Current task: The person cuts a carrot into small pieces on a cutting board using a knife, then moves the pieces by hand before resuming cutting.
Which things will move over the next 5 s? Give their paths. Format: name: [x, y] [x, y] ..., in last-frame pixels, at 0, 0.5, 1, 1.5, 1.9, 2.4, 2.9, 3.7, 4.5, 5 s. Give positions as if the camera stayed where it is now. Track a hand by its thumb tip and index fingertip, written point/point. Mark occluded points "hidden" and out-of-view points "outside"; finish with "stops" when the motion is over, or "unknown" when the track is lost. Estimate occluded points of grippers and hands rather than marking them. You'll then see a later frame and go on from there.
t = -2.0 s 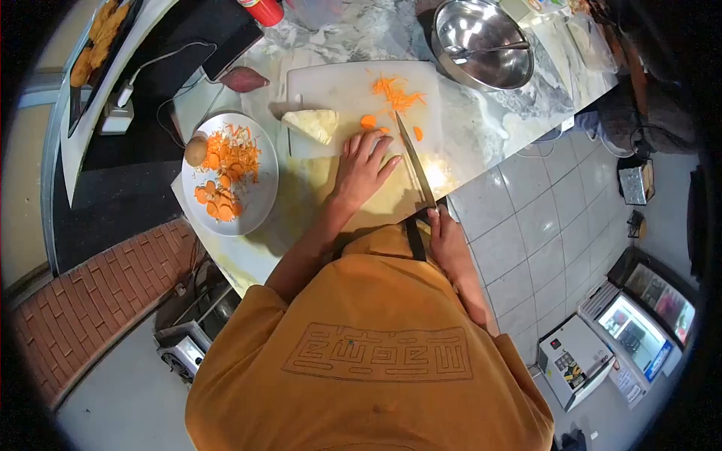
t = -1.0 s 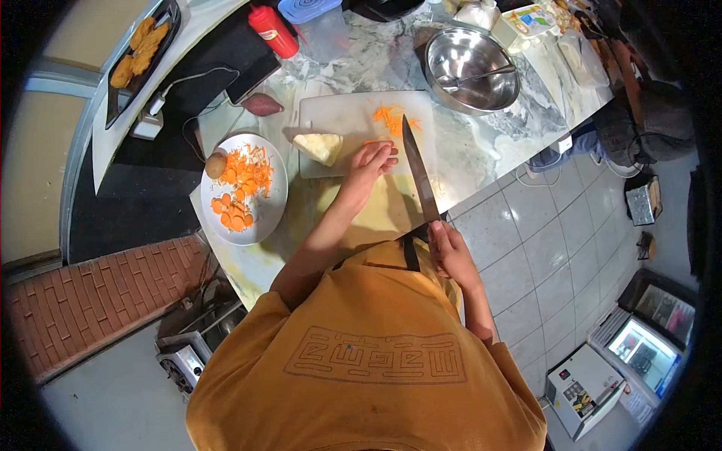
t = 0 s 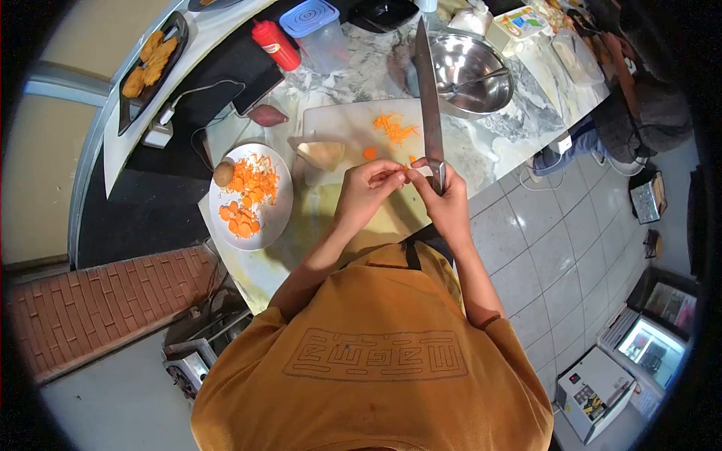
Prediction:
large kitchen knife: [431, 118] [414, 111] [422, 114] [425, 104] [434, 136] [425, 183] [426, 185] [426, 189] [420, 195] [420, 193]
left hand: [402, 176]/[404, 171] [398, 179]/[400, 176] [398, 174]/[402, 176] [384, 137]/[382, 127] [397, 180]/[395, 162] [409, 186]/[410, 164] [409, 186]/[411, 164] [410, 188]/[411, 164] [403, 185]/[398, 165] [401, 184]/[402, 166]
right hand: [414, 173]/[417, 173] [404, 172]/[405, 174] [413, 172]/[413, 176] [415, 142]/[412, 144] [437, 172]/[439, 171] [439, 220]/[444, 227] [440, 221]/[444, 226] [437, 219]/[437, 226] [433, 230]/[437, 236] [432, 230]/[437, 235]

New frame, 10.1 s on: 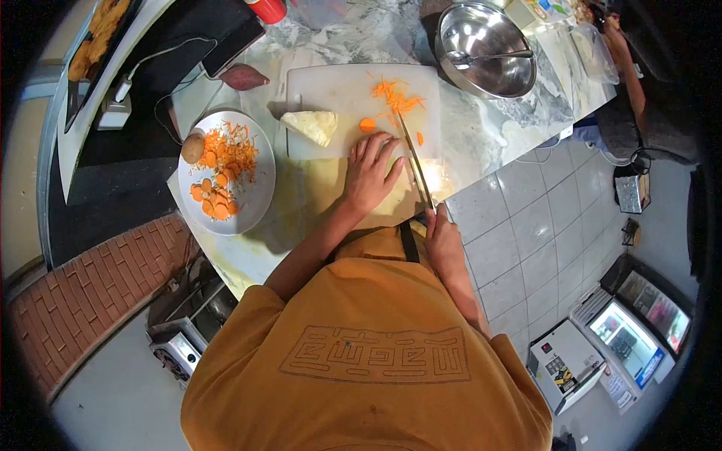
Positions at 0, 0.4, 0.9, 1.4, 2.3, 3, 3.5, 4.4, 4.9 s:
small carrot piece: hidden hidden [384, 136] [391, 137] [402, 139] [383, 135] stops
left hand: [401, 161]/[398, 140] [408, 168]/[411, 145] [405, 166]/[405, 144] [404, 144]/[398, 138] [397, 140]/[401, 134] [403, 166]/[407, 146] stops
right hand: [431, 211]/[437, 214] [433, 209]/[428, 213] [441, 214]/[440, 221] [446, 211]/[439, 220] [447, 213]/[438, 235] [440, 216]/[440, 223] [440, 218]/[441, 226] [438, 214]/[442, 218] [441, 208]/[448, 209]

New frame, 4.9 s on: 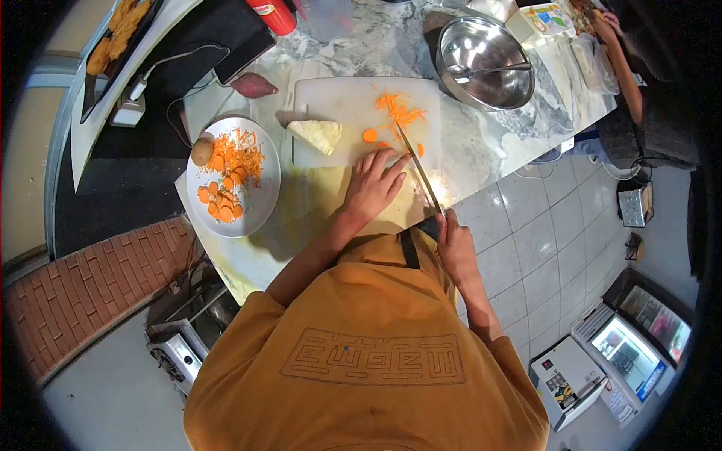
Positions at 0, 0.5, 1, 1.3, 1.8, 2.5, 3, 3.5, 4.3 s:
large kitchen knife: [425, 179] [424, 180] [423, 185] [422, 184] [422, 186] [436, 175] [436, 172] [448, 175] [431, 179]
left hand: [402, 176]/[408, 156] [401, 176]/[410, 157] [401, 175]/[410, 160] [399, 173]/[404, 154] [397, 170]/[396, 153] [408, 146]/[412, 141] [402, 138]/[416, 137] [399, 108]/[399, 106] [385, 127]/[386, 108]
right hand: [439, 217]/[447, 219] [439, 220]/[444, 225] [434, 224]/[438, 232] [433, 224]/[436, 232] [429, 222]/[434, 231] [453, 214]/[445, 237] [453, 215]/[443, 238] [461, 216]/[449, 236] [445, 220]/[439, 236]

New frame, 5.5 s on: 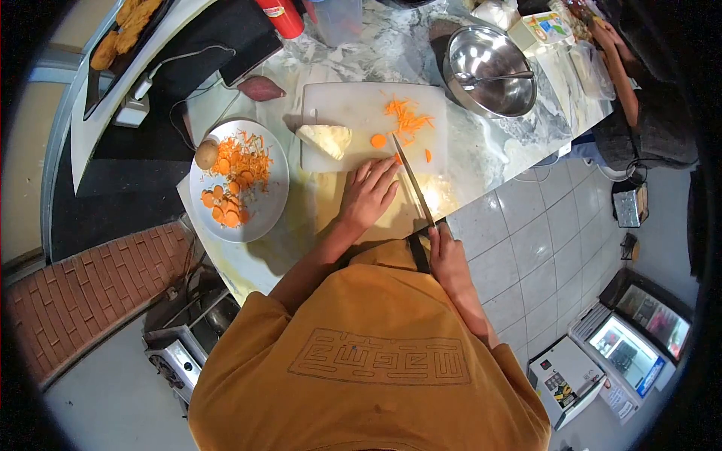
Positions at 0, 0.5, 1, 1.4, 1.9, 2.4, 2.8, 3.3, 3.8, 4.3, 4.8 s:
right hand: [433, 230]/[438, 236] [427, 232]/[435, 236] [432, 228]/[434, 237] [443, 231]/[435, 250] [439, 230]/[442, 236] [435, 228]/[442, 235] [432, 227]/[440, 231] [434, 226]/[432, 239] [430, 230]/[436, 236] stops

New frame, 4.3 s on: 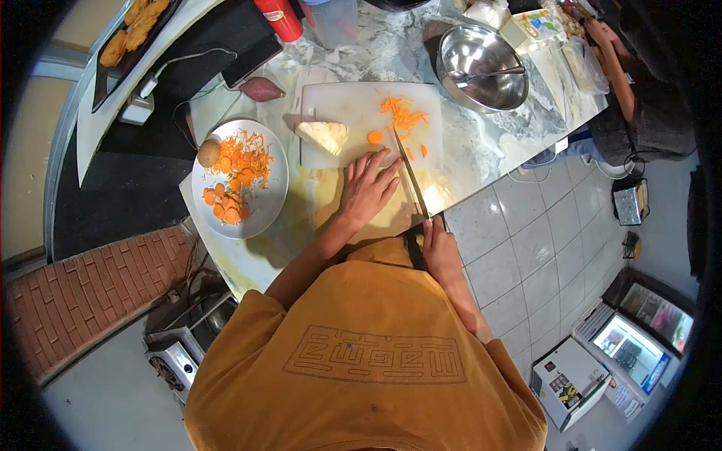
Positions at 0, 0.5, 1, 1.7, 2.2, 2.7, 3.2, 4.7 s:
large kitchen knife: [414, 184] [413, 185] [417, 172] [430, 184] [429, 184] [429, 178] [430, 178] [425, 190]
right hand: [425, 222]/[433, 229] [423, 221]/[429, 227] [433, 207]/[428, 229] [443, 220]/[435, 232] [440, 222]/[439, 233] [442, 219]/[431, 236] [445, 216]/[434, 235] [439, 223]/[442, 232]

